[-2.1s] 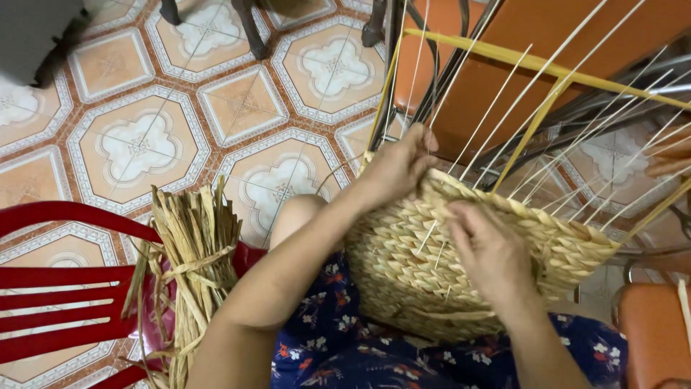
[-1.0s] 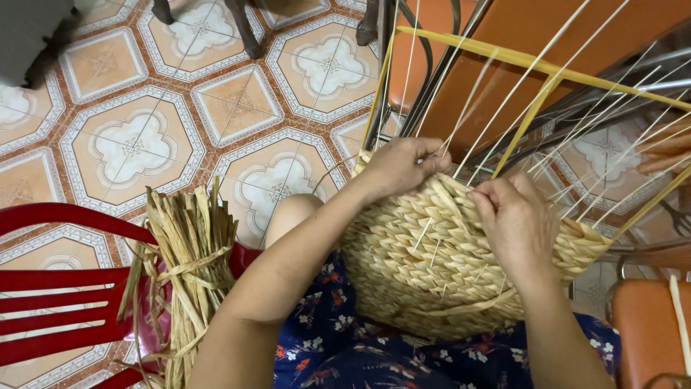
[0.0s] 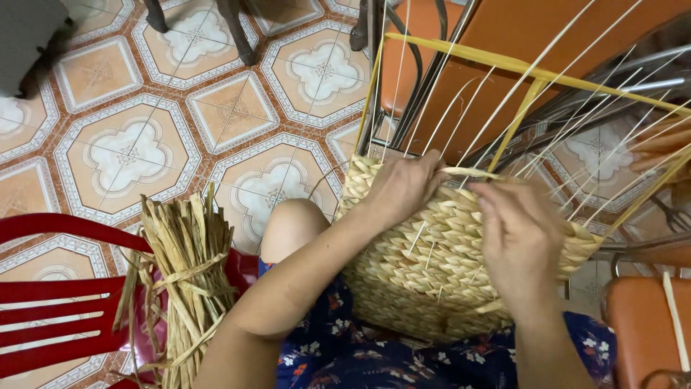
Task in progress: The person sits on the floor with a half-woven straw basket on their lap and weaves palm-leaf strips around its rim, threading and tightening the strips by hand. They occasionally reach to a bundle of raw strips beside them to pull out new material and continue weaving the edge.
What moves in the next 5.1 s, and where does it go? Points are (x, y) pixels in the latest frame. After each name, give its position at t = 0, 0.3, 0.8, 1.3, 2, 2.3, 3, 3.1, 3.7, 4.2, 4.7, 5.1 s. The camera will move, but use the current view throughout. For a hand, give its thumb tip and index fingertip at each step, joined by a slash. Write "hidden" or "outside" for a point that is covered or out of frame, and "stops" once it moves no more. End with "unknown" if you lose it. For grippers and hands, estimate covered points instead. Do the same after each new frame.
half-woven straw basket: (451, 244) (451, 244) (452, 241) (452, 244) (451, 242) (452, 242) (454, 241) (453, 237) (449, 222) (433, 222) (429, 227) (427, 228)
tied bundle of dried strips: (189, 281) (189, 281) (189, 281) (189, 281) (189, 281) (189, 281) (189, 281) (189, 281) (189, 281) (189, 281) (172, 326) (194, 308)
pale dried weaving strip: (473, 173) (496, 159) (561, 209) (568, 215) (601, 223) (592, 237) (589, 259) (595, 259) hidden hidden hidden hidden
long tan dried strip: hidden hidden hidden hidden hidden hidden hidden hidden (155, 290) (135, 315) (78, 318) (131, 297)
left hand: (444, 170)/(435, 172) (440, 175)/(436, 173) (447, 170)/(445, 175) (452, 173)/(453, 175) (460, 189)/(459, 188) (460, 175)/(460, 163) (459, 177)/(464, 167) (417, 186)/(422, 164) (133, 274)/(139, 265) (158, 255)/(163, 254) outside/(8, 270) (218, 285)/(158, 280)
right hand: (485, 189)/(480, 185) (464, 169)/(462, 161) (517, 198)/(511, 177) (500, 215)/(514, 229) (510, 185)/(508, 174) (472, 183)/(471, 176) (497, 202)/(508, 207) (510, 205)/(517, 208) (524, 209)/(513, 217) (511, 208)/(510, 209) (507, 213)/(494, 211) (502, 214)/(490, 215)

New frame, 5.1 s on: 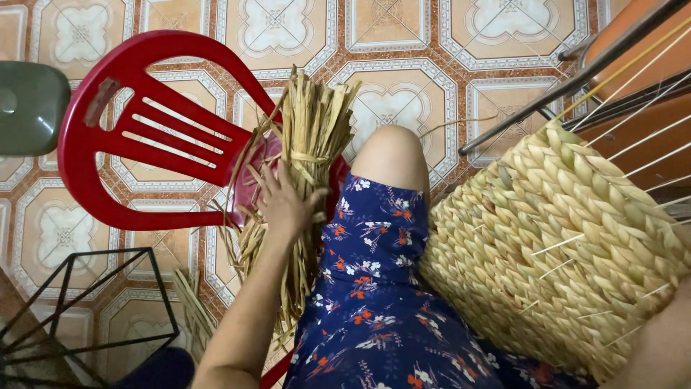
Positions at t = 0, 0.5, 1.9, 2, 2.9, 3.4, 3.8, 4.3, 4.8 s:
half-woven straw basket: (561, 240) (557, 240) (625, 290) (623, 288) (607, 290) (608, 286) (611, 283) (594, 278) (598, 283)
tied bundle of dried strips: (297, 194) (313, 186) stops
long tan dried strip: (246, 157) (269, 153) outside outside outside outside outside outside outside
left hand: (316, 184)/(272, 153) (265, 146)/(276, 148) (661, 226)/(658, 220) (663, 230)/(656, 227) (672, 227)/(678, 223) (685, 255)/(664, 243) (672, 252)/(645, 239) (673, 225)/(659, 224) (679, 238)/(670, 234)
right hand: (688, 277)/(660, 268) (686, 289)/(666, 281) outside outside (634, 278)/(668, 277) outside outside outside outside

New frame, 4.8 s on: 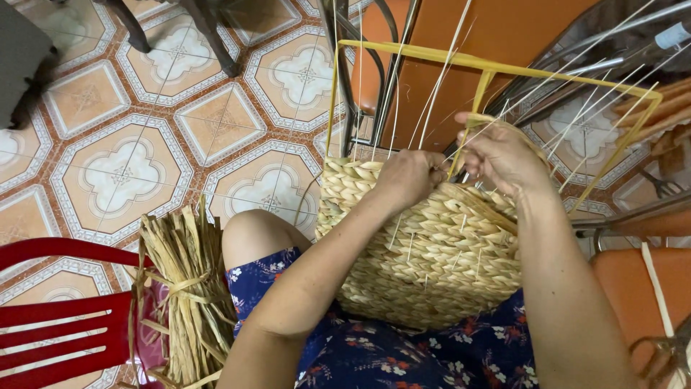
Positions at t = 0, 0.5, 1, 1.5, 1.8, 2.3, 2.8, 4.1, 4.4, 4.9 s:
long tan dried strip: (486, 207) (486, 214) (494, 223) (558, 231) (558, 233) (519, 219) (541, 189) (551, 199) (521, 199) (592, 193)
left hand: (446, 175)/(445, 175) (448, 180)/(445, 180) (425, 167)/(433, 162) (456, 187)/(464, 178) (458, 194)/(464, 178) (462, 192)/(464, 186) (462, 182)/(455, 180) (464, 192)/(468, 183) (473, 188)/(470, 183) (463, 182)/(457, 193)
right hand: (469, 131)/(464, 118) (532, 192)/(524, 181) (670, 247)/(646, 238) (461, 214)/(470, 197) (456, 205)/(473, 197) (494, 196)/(498, 193) (483, 192)/(483, 182) (518, 189)/(526, 162) (533, 189)/(538, 176) (490, 193)/(495, 175)

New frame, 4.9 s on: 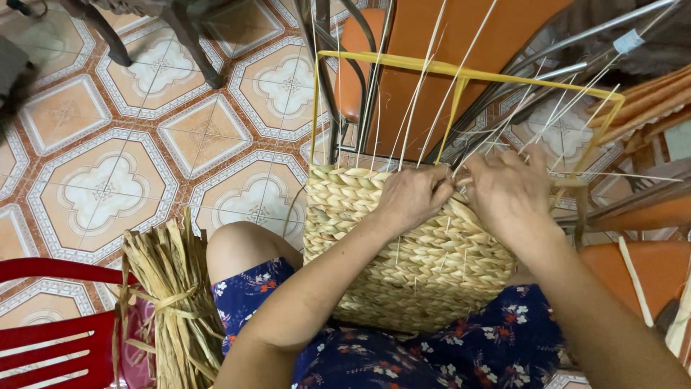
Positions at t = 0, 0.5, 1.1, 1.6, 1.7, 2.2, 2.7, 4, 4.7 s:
long tan dried strip: (567, 186) (560, 185) (550, 150) (560, 228) (543, 223) (561, 248) (556, 250) (492, 230) (486, 226)
left hand: (446, 180)/(441, 191) (441, 181)/(438, 192) (432, 181)/(434, 186) (438, 179)/(445, 187) (442, 176)/(445, 188) (449, 181)/(445, 191) (448, 173)/(452, 175) (446, 174)/(450, 181) (460, 174)/(460, 170)
right hand: (472, 190)/(476, 173) (471, 193)/(472, 192) (532, 147)/(522, 147) outside (656, 273)/(634, 266) (459, 200)/(465, 187) (466, 224)/(473, 220) (524, 197)/(516, 188) (506, 213)/(517, 209)

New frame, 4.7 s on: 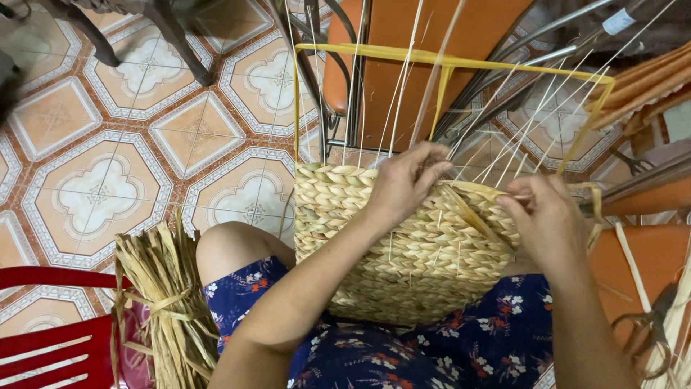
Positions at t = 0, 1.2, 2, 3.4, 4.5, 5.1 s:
long tan dried strip: (477, 219) (531, 183) (579, 209) (502, 191) (507, 224) (500, 217)
left hand: (449, 169)/(451, 164) (455, 183)/(456, 180) (451, 174)/(448, 182) (488, 191)/(476, 192) (486, 188)/(490, 191) (481, 186)/(490, 160)
right hand: (499, 205)/(510, 202) (480, 170)/(480, 159) (566, 183)/(562, 166) (510, 196)/(511, 185) (519, 198)/(519, 189) (506, 229)/(514, 223)

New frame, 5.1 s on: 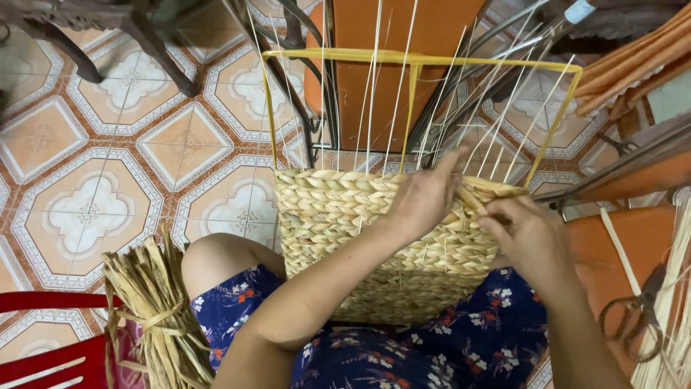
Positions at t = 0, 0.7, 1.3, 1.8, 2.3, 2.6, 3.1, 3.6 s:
long tan dried strip: (480, 207) (574, 164) (510, 192) (536, 197) (502, 194) (503, 198) (504, 205) (510, 202)
left hand: (459, 178)/(466, 152) (461, 181)/(464, 180) (486, 176)/(485, 174) (484, 171)/(483, 159) (484, 175)/(480, 180) (480, 180)/(480, 179) (484, 181)/(499, 174) (496, 175)/(498, 171)
right hand: (488, 219)/(496, 213) (495, 154)/(490, 149) (520, 197)/(526, 191) (494, 221)/(502, 218) (521, 201)/(518, 189) (499, 172)/(498, 161) (532, 181)/(536, 164) (530, 195)/(541, 193)

